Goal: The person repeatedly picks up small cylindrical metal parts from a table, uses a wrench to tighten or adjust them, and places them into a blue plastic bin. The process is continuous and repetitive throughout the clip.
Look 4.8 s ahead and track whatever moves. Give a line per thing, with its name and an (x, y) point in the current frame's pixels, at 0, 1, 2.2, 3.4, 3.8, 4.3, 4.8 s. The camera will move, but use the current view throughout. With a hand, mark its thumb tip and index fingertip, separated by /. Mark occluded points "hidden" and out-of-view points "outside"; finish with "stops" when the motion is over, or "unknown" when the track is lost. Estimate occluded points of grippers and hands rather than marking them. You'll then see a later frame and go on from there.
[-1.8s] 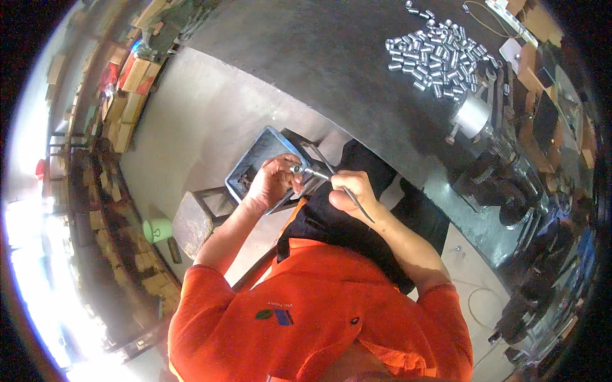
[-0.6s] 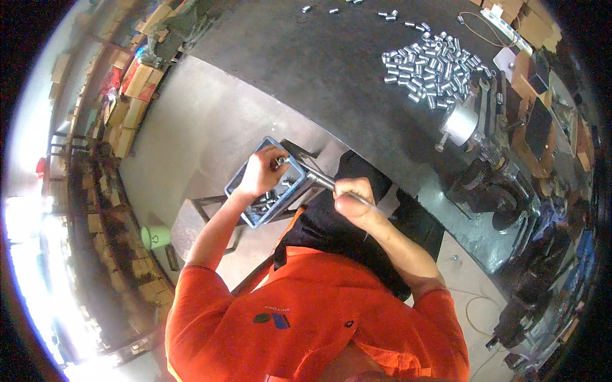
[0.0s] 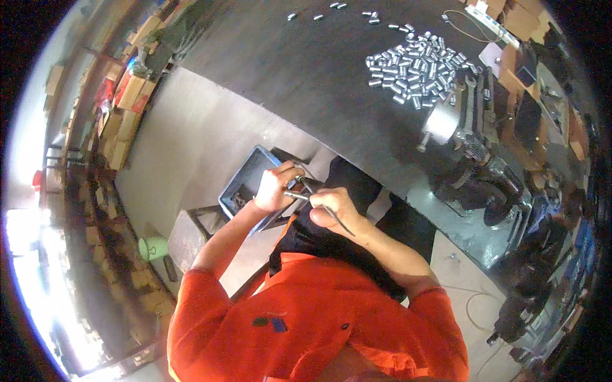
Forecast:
steel plug gauge: (300, 196) (307, 191) (298, 191) (309, 185) (305, 198) (299, 197) (304, 195)
small metal cylinder: hidden hidden hidden (295, 178) (277, 169) (299, 186) (341, 93)
left hand: (299, 187)/(302, 175) (267, 117)/(267, 115) (269, 190)/(265, 188) (302, 186)/(303, 176) (280, 174)/(279, 164) (298, 191)/(303, 179) (349, 100)/(343, 87)
right hand: (310, 214)/(320, 211) (318, 211)/(333, 209) (309, 212)/(320, 206) (317, 203)/(328, 203) (315, 218)/(332, 213) (312, 213)/(320, 210) (315, 209)/(327, 210)

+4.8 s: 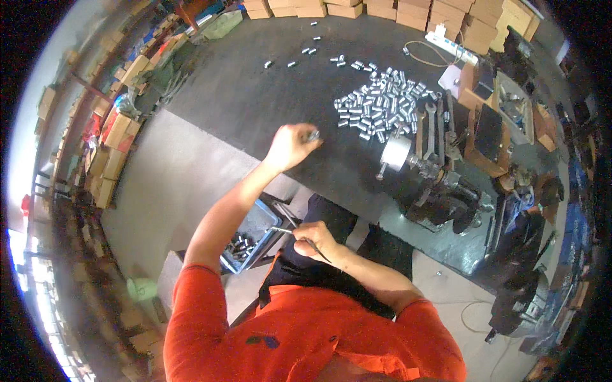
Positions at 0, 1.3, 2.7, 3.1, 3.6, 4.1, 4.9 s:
long thin metal file: (309, 242) (315, 235) (313, 235) (310, 235) (314, 229) (313, 239) (307, 237)
steel plug gauge: (286, 231) (291, 225) (288, 223) (288, 226) (293, 219) (287, 233) (281, 230)
small metal cylinder: hidden (264, 230) (270, 220) (274, 223) (282, 216) (261, 211) (282, 219)
left hand: (319, 142)/(313, 130) (269, 233)/(265, 234) (263, 213)/(268, 214) (274, 213)/(276, 217) (280, 210)/(282, 206) (266, 215)/(266, 205) (285, 226)/(285, 215)

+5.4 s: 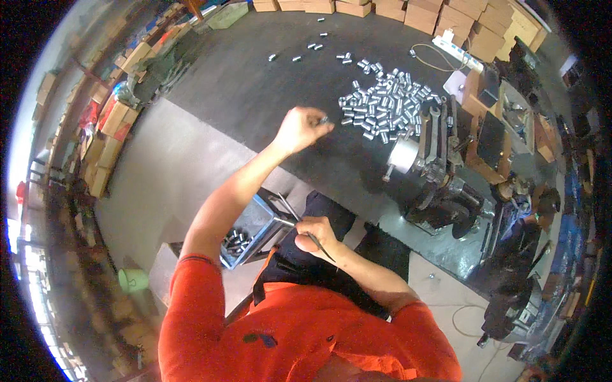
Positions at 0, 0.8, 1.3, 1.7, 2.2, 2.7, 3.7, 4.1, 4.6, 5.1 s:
small metal cylinder: hidden hidden hidden (250, 217) (267, 216) (271, 219) (258, 204) (264, 208) (255, 182) hidden
left hand: (329, 130)/(322, 122) (249, 238)/(252, 228) (255, 239)/(258, 232) (251, 224)/(252, 215) (267, 223)/(267, 212) (273, 220)/(272, 227) (263, 207)/(263, 198) (268, 211)/(270, 200) (264, 185)/(263, 176) (339, 91)/(335, 78)

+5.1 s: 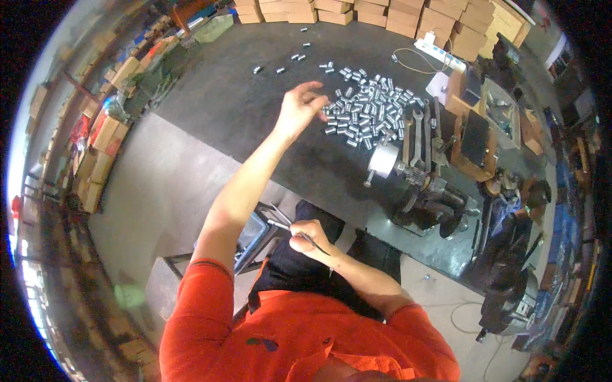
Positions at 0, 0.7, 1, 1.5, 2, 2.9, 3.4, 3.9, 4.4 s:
steel plug gauge: (281, 225) (283, 227) (282, 228) (279, 230) (278, 235) (276, 237) (277, 234) stops
small metal cylinder: hidden hidden hidden (259, 227) (265, 231) (260, 225) (264, 175) hidden hidden
left hand: (324, 101)/(320, 88) (234, 251)/(233, 248) (238, 250)/(234, 246) (248, 220)/(259, 231) (267, 229)/(267, 230) (263, 230)/(265, 220) (271, 181)/(266, 170) (294, 129)/(292, 117) (230, 251)/(229, 246)
right hand: (293, 239)/(302, 241) (295, 241)/(305, 240) (294, 243)/(305, 240) (287, 247)/(302, 243) (287, 248)/(297, 246) (285, 251)/(300, 248) (289, 249)/(300, 245) stops

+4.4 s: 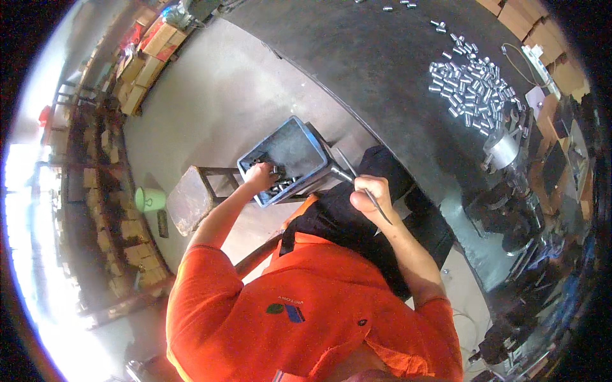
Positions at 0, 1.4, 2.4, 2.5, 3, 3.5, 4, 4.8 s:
small metal cylinder: hidden (330, 168) (328, 158) (339, 162) (400, 87) hidden hidden hidden
left hand: (274, 176)/(273, 171) (331, 170)/(331, 168) (329, 165)/(336, 154) (337, 166)/(344, 155) (404, 95)/(400, 84) (360, 90)/(360, 77) (290, 182)/(291, 175) (305, 161)/(301, 151)

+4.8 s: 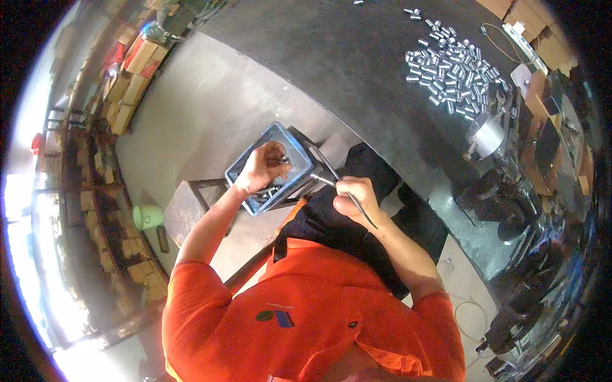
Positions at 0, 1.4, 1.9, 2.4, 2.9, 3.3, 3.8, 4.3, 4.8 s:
small metal cylinder: (284, 159) (291, 154) (311, 166) (384, 79) hidden hidden hidden hidden hidden
small metal cylinder: hidden hidden hidden hidden hidden hidden (275, 169) (309, 169) (312, 170)
left hand: (289, 167)/(285, 157) (293, 161)/(296, 149) (312, 175)/(315, 160) (387, 85)/(383, 75) (330, 74)/(329, 66) (262, 189)/(268, 180) (277, 177)/(276, 168) (308, 177)/(311, 165) (316, 174)/(317, 170)

